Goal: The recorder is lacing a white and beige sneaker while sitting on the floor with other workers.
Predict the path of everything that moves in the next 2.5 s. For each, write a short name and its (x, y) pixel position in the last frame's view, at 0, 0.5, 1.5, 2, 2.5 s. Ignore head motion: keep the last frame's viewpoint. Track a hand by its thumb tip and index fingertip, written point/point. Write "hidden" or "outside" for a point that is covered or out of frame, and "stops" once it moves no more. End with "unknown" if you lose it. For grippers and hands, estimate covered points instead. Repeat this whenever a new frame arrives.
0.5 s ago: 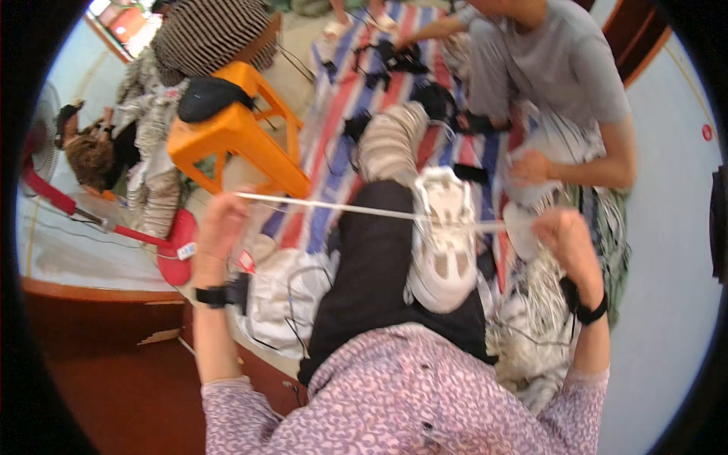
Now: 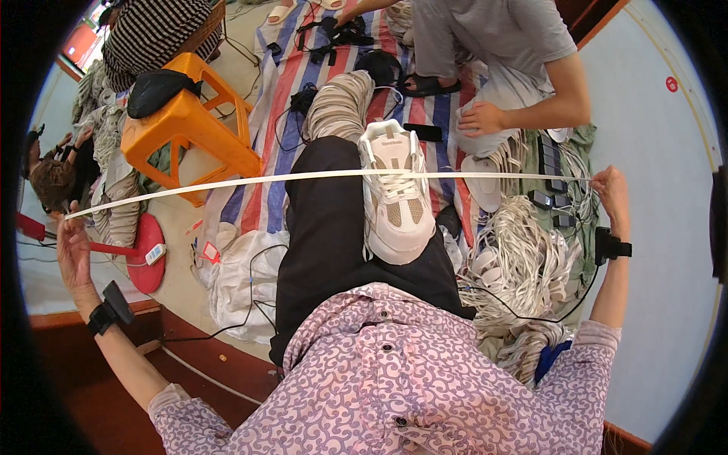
white flat shoelace: (387, 173) (394, 177) (392, 178) (393, 176) (376, 187)
left hand: (64, 222)/(71, 204) (33, 239)/(33, 223) (360, 176)/(356, 187) (366, 184)/(358, 193) (364, 182)/(353, 189)
right hand: (594, 178)/(596, 175) (611, 190)/(607, 183) (429, 167)/(429, 169) (421, 165)/(423, 165) (383, 172)/(379, 172)

